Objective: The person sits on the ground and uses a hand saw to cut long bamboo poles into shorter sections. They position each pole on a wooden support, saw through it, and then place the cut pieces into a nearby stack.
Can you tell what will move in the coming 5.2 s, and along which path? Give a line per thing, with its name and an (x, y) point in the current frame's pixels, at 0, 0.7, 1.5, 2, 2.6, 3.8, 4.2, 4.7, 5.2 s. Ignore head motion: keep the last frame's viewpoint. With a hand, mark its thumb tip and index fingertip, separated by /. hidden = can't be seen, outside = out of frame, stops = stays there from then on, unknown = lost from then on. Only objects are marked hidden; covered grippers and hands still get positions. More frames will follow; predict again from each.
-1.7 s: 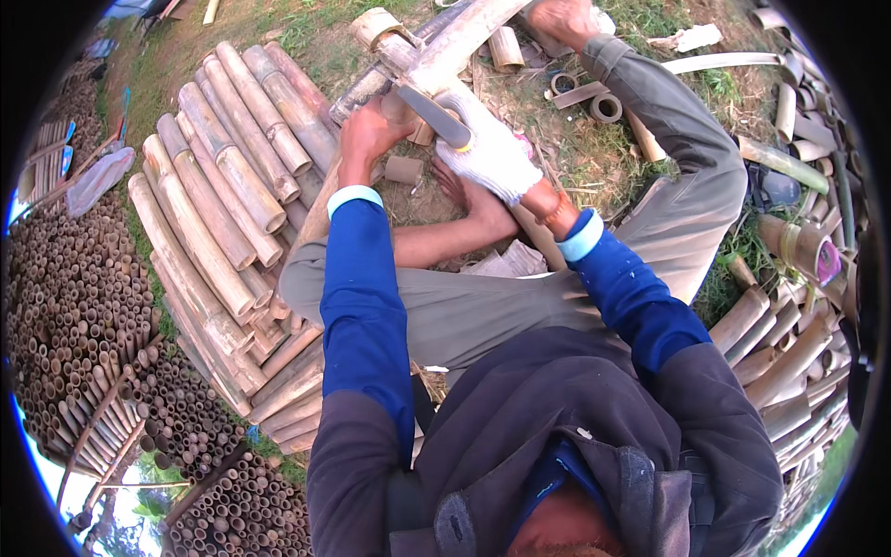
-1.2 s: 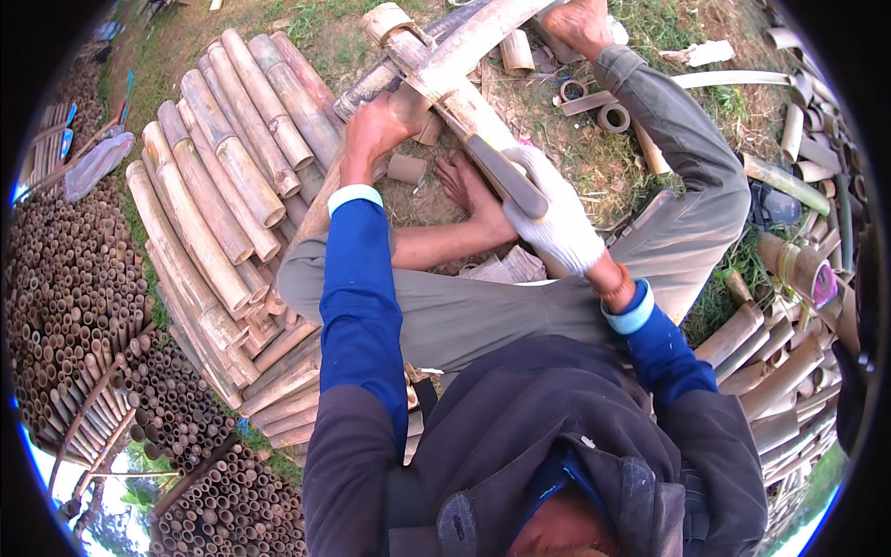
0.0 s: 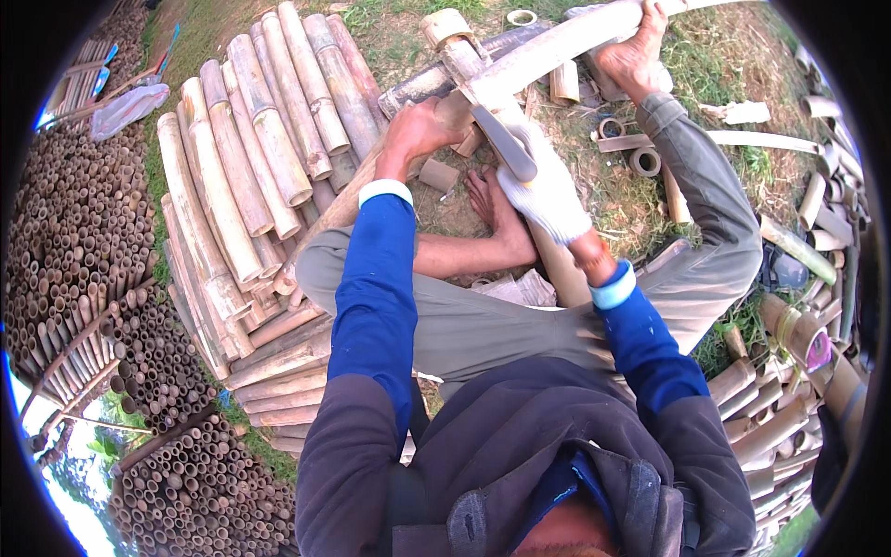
hand saw with black and yellow handle: (482, 116) (476, 98) (568, 236) (555, 204) (569, 230) (579, 229) (551, 175) (485, 104) (473, 103)
long bamboo pole: (543, 53) (542, 56) (555, 49) (547, 49) (547, 50) (545, 57) (577, 49) (561, 46) (551, 48)
left hand: (462, 137)/(436, 99) (461, 133)/(439, 97) (458, 136)/(439, 104) (458, 139)/(438, 102) (456, 139)/(437, 109) (458, 142)/(439, 115) (477, 130)/(456, 91) (475, 144)/(454, 107) (454, 135)/(428, 100)
right hand: (498, 173)/(510, 136) (489, 149)/(502, 106) (591, 318)/(598, 269) (587, 280)/(585, 236) (605, 313)/(601, 271) (608, 312)/(605, 279) (584, 248)/(581, 208) (515, 165)/(516, 130) (501, 157)/(505, 122)

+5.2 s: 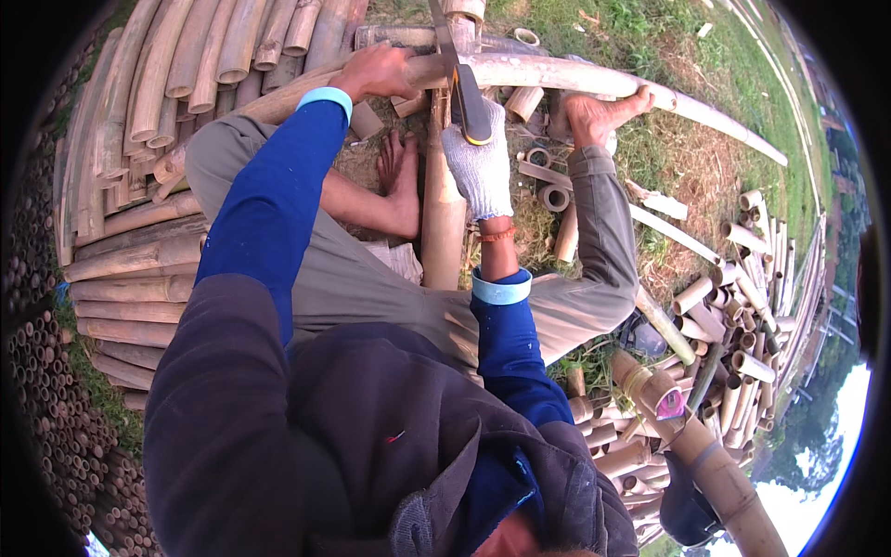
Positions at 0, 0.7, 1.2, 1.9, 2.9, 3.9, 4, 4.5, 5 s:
hand saw with black and yellow handle: (457, 70) (476, 126) (450, 67) (476, 198) (460, 55) (477, 139) (459, 105) (481, 221) (476, 220)
long bamboo pole: (543, 72) (559, 85) (543, 70) (542, 77) (548, 75) (560, 86) (547, 77) (546, 75) (541, 72)
left hand: (408, 93)/(408, 52) (424, 99)/(429, 57) (405, 101)/(408, 60) (416, 98)/(417, 61) (418, 94)/(418, 57) (420, 102)/(416, 69) (413, 101)/(408, 68) (414, 100)/(413, 66) (412, 93)/(410, 60)
right hand: (448, 126)/(471, 100) (462, 201)/(487, 166) (441, 122)/(462, 96) (474, 291)/(489, 248) (452, 115)/(468, 95) (476, 204)/(491, 177) (463, 137)/(476, 113) (480, 311)/(497, 266) (473, 301)/(491, 257)

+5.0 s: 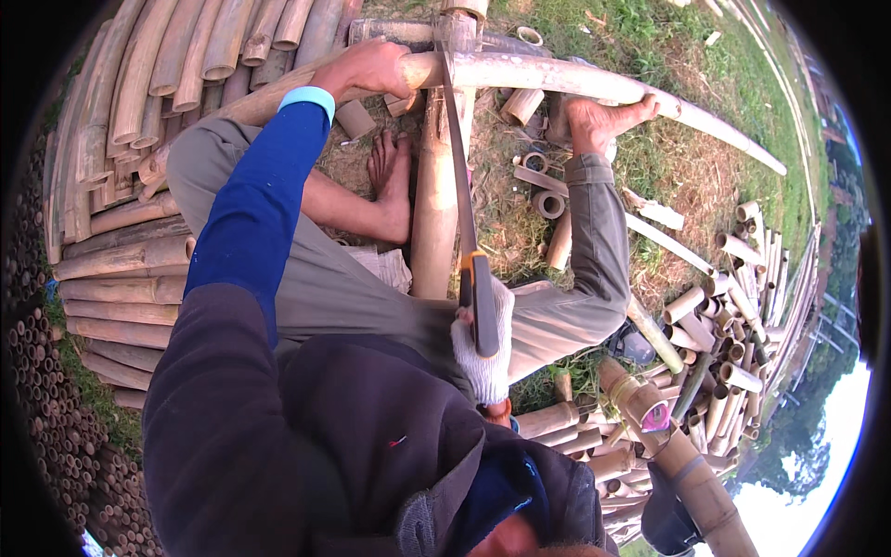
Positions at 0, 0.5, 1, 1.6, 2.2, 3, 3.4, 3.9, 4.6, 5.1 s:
hand saw with black and yellow handle: (468, 230) (458, 105) (464, 71) (468, 78) (469, 66) (462, 100) (467, 91) (454, 222) (451, 138) (462, 246)
long bamboo pole: (543, 74) (544, 73) (553, 75) (554, 79) (554, 85) (558, 80) (574, 88) (583, 89) (577, 95) (561, 82)
left hand: (406, 91)/(405, 55) (405, 92)/(402, 61) (412, 91)/(410, 64) (412, 92)/(412, 59) (417, 96)/(417, 62) (409, 95)/(406, 66) (417, 94)/(416, 63) (398, 103)/(401, 64) (411, 109)/(416, 68) (404, 102)/(405, 60)
right hand: (463, 313)/(483, 269) (443, 175)/(466, 145) (448, 128)/(469, 104) (453, 138)/(473, 112) (459, 118)/(476, 103) (457, 175)/(475, 145) (453, 155)/(472, 126) (443, 299)/(474, 255) (442, 199)/(470, 170) (455, 336)/(483, 289)

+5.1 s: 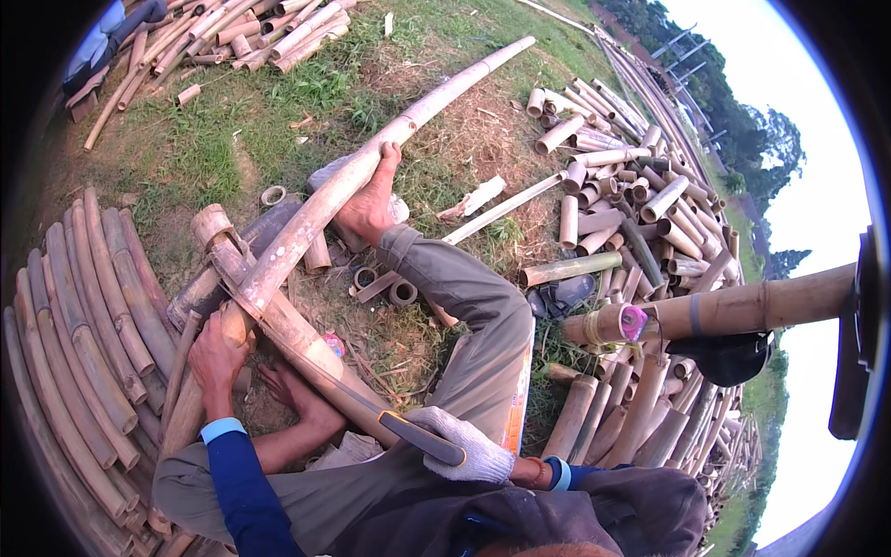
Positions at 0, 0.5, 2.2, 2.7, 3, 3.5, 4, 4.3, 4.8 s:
hand saw with black and yellow handle: (365, 404) (340, 362) (255, 317) (243, 278) (363, 382) (302, 346) (248, 297) (371, 386) (338, 374)
long bamboo pole: (317, 212) (320, 223) (291, 224) (301, 224) (291, 232) (297, 221) (299, 217) (297, 220) (292, 222)
left hand: (246, 337)/(218, 309) (255, 325)/(230, 294) (233, 337)/(212, 311) (243, 327)/(224, 303) (243, 331)/(223, 305) (241, 332)/(218, 300) (239, 329)/(218, 301) (242, 336)/(218, 305) (240, 339)/(220, 311)
right hand: (424, 457)/(405, 414) (392, 413)/(374, 377) (289, 357)/(280, 330) (279, 324)/(277, 302) (417, 428)/(393, 391) (349, 394)/(336, 357) (286, 343)/(279, 317) (413, 431)/(393, 394) (375, 415)/(360, 377)

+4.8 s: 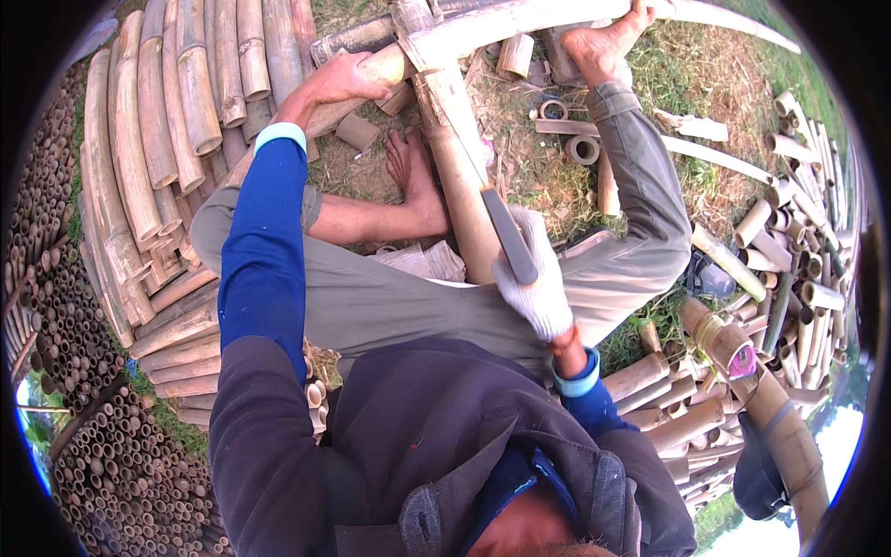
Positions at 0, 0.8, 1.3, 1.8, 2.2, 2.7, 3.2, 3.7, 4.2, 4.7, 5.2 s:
hand saw with black and yellow handle: (482, 181) (480, 158) (498, 214) (461, 142) (419, 57) (447, 92) (490, 187) (505, 216) (467, 153) (426, 66) (422, 56)
long bamboo pole: (508, 18) (516, 25) (498, 28) (479, 30) (482, 34) (490, 34) (505, 31) (514, 31) (468, 40) stops
right hand: (492, 246)/(504, 199) (488, 229)/(500, 182) (505, 275)/(517, 228) (475, 201)/(488, 160) (429, 107)/(448, 75) (460, 163)/(474, 125) (501, 249)/(508, 204) (523, 283)/(526, 234) (478, 214)/(493, 170) (453, 163)/(470, 122) (425, 116)/(448, 84)

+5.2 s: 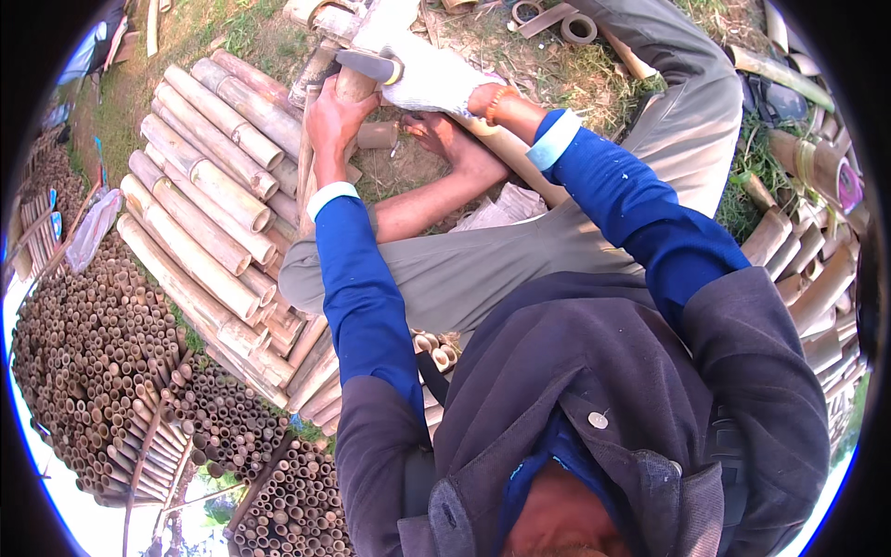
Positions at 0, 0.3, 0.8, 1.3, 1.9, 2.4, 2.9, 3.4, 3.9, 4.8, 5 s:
hand saw with black and yellow handle: (355, 60) (511, 143) (427, 103) (406, 90) (438, 105) (405, 88) (370, 73) (367, 74) (388, 98) (385, 167) (385, 167)
long bamboo pole: (390, 19) (378, 39) (365, 48) (369, 40) (377, 28) (377, 27) (375, 35) (376, 35) outside stops
short bamboo section: hidden hidden hidden hidden hidden hidden hidden hidden (294, 168) (324, 231) (337, 211)
left hand: (377, 97)/(339, 80) (375, 102)/(338, 87) (372, 103)/(331, 88) (369, 101)/(331, 85) (367, 101)/(329, 85) (371, 103)/(338, 84) (372, 104)/(339, 83) (369, 106)/(338, 87) (330, 135)/(283, 117) (379, 165)/(327, 128) (373, 195)/(317, 166)
right hand: (400, 98)/(398, 61) (570, 190)/(543, 139) (490, 141)/(471, 94) (469, 129)/(457, 84) (508, 150)/(490, 97) (479, 133)/(465, 84) (441, 111)/(428, 70) (435, 108)/(421, 70) (473, 138)/(450, 98) (358, 137)/(352, 107) (370, 97)/(367, 80)

